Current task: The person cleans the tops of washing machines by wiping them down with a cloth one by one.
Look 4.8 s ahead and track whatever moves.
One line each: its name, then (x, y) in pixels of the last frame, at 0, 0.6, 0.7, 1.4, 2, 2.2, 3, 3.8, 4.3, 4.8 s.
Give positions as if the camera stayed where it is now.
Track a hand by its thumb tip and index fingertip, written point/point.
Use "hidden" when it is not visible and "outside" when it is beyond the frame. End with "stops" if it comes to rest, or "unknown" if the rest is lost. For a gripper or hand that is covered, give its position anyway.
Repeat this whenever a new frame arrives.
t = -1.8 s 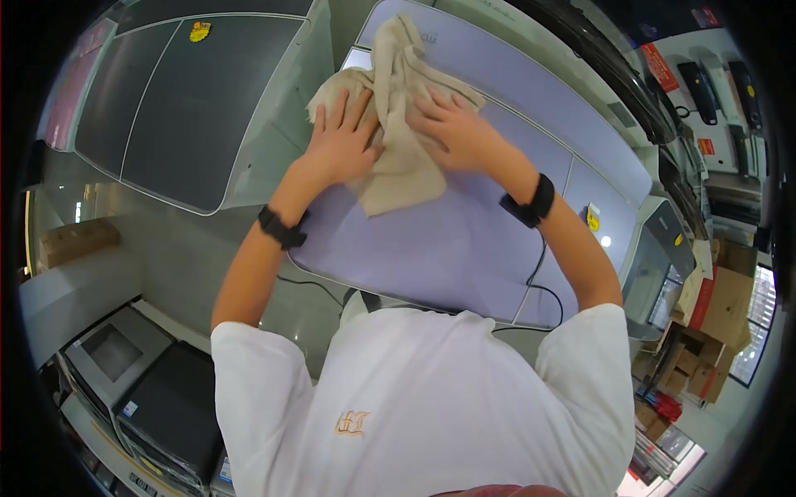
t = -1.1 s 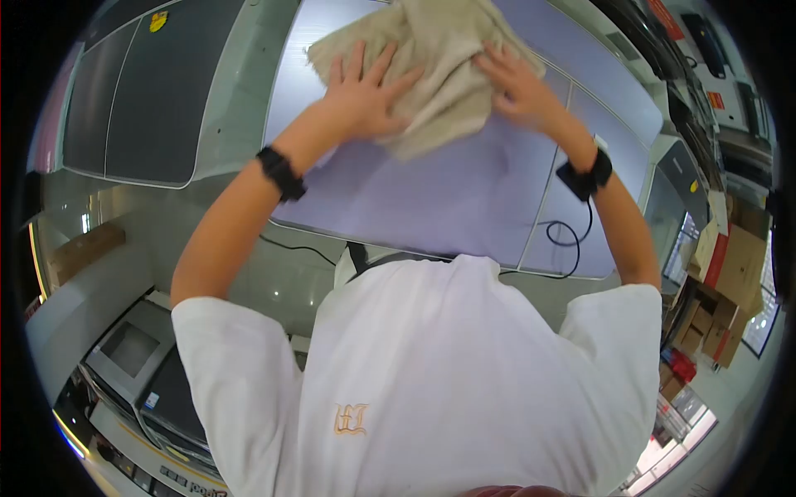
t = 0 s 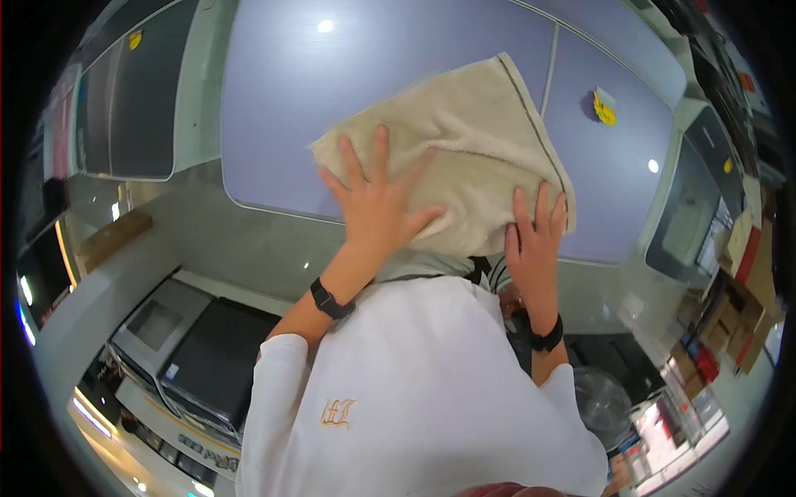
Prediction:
beige cloth: (454, 155) (452, 149) (427, 152) (150, 148) (132, 102) (130, 83) (132, 62) (112, 80) (101, 98) (117, 40)
left hand: (438, 208)/(429, 152) (425, 218)/(411, 162) (401, 229)/(392, 177) (164, 175)/(143, 159) (125, 94)/(119, 74) (129, 77)/(126, 56) (127, 68)/(129, 42) (104, 78)/(106, 57) (97, 104)/(95, 84) unknown
right hand: (515, 227)/(516, 191) (472, 234)/(468, 194) (436, 230)/(426, 191) (168, 176)/(154, 156) (142, 64)/(137, 50) (140, 72)/(133, 57) (139, 65)/(139, 38) (116, 83)/(114, 66) (109, 103)/(104, 85) (113, 48)/(118, 21)

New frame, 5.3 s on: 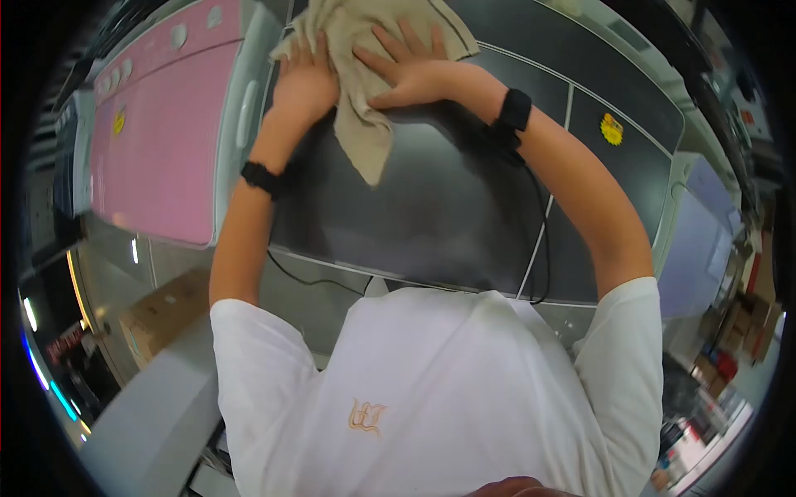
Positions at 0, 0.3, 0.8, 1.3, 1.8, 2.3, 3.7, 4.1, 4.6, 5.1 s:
beige cloth: (367, 60) (343, 162) (448, 169) (526, 229) (588, 254) (618, 262) (609, 269) (523, 251) (376, 256) (330, 251)
left hand: (332, 69)/(319, 32) (327, 213)/(303, 173) (436, 233)/(415, 183) (504, 272)/(526, 237) (566, 292)/(585, 261) (593, 292)/(605, 258) (583, 302)/(591, 269) (475, 274)/(459, 248) (334, 279)/(326, 252) (343, 294)/(316, 268)
right hand: (367, 109)/(357, 52) (405, 260)/(361, 213) (491, 245)/(475, 195) (551, 312)/(554, 276) (594, 320)/(601, 293) (618, 307)/(627, 287) (605, 312)/(613, 291) (540, 299)/(544, 271) (417, 310)/(389, 286) (383, 292)/(354, 269)

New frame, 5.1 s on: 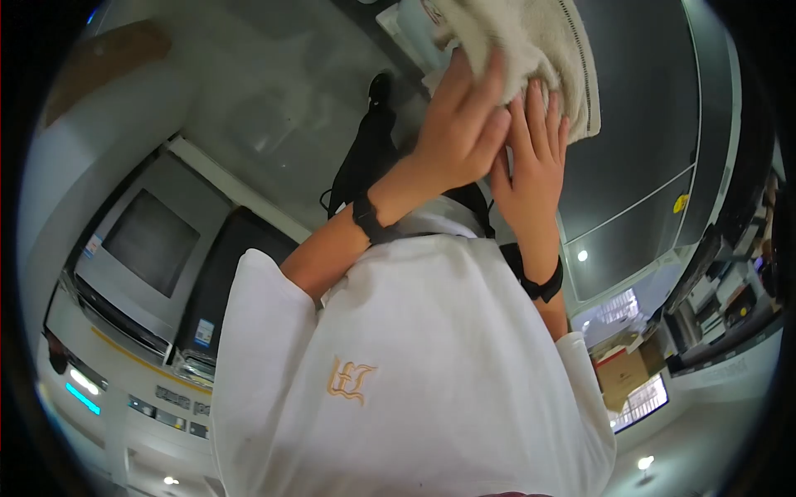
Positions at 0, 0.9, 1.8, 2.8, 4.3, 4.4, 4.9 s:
beige cloth: (529, 52) (585, 278) (597, 359) (601, 321) (597, 347) stops
left hand: (504, 110)/(509, 51) (567, 286)/(589, 284) (599, 362)/(612, 357) (586, 332)/(595, 329) (586, 351)/(595, 352) stops
right hand: (503, 141)/(512, 92) (575, 300)/(589, 294) (580, 361)/(588, 358) (592, 326)/(592, 323) (585, 355)/(590, 354) (585, 353)/(590, 351) (594, 358)/(594, 357)

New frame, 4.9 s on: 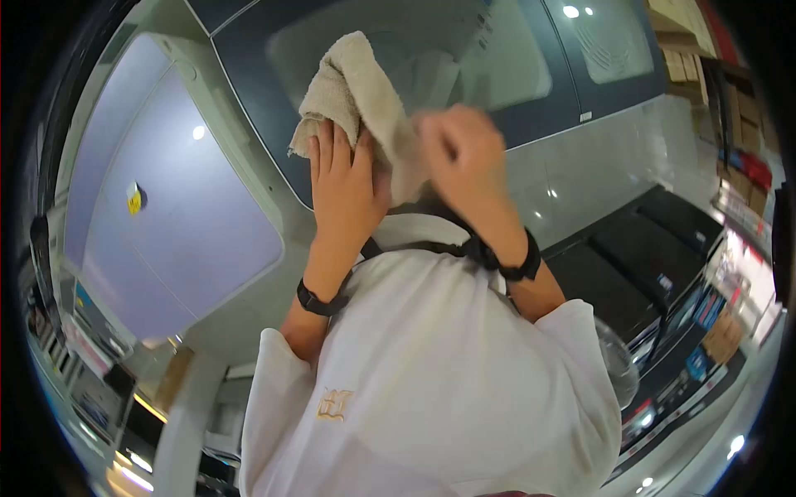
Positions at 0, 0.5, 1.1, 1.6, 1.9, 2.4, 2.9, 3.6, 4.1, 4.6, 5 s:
beige cloth: (357, 109) (472, 120) (534, 112) (547, 107) (546, 123) (587, 133) (522, 65) (512, 64) (523, 84) (526, 85) (533, 68)
left hand: (379, 169)/(366, 123) (481, 171)/(471, 126) (508, 150)/(503, 112) (486, 134)/(479, 97) (475, 156)/(474, 136) (478, 154)/(500, 89) (505, 134)/(498, 98) (499, 106)/(474, 65) (502, 137)/(485, 98) (514, 145)/(502, 108) (526, 112)/(522, 71)
right hand: (418, 138)/(424, 127) (503, 103)/(499, 97) (559, 117)/(563, 94) (588, 92)/(597, 76) (588, 117)/(589, 109) (650, 98)/(656, 83) (564, 133)/(569, 102) (539, 83)/(565, 56) (565, 116)/(585, 87) (565, 137)/(576, 109) (555, 105)/(572, 77)

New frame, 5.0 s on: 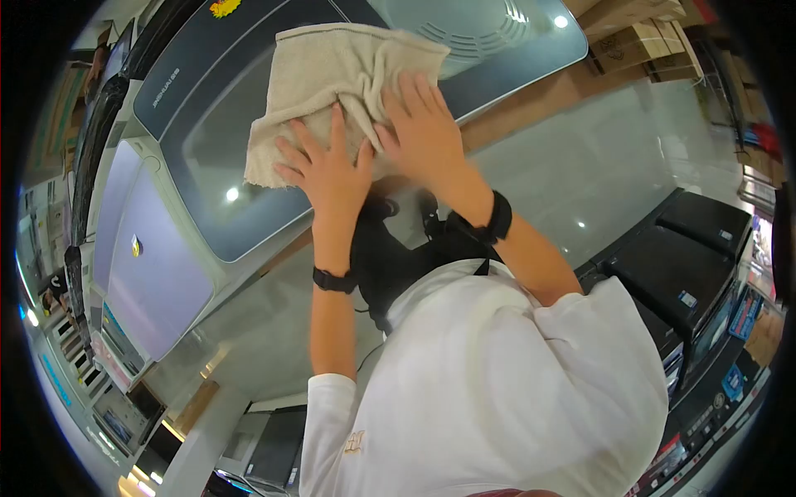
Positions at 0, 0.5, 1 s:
beige cloth: (342, 102) (352, 95) (311, 144)
left hand: (366, 145)/(337, 108) (403, 154)/(364, 103) (330, 183)/(297, 158)
right hand: (381, 127)/(386, 89) (403, 96)/(399, 67) (374, 144)/(363, 112)

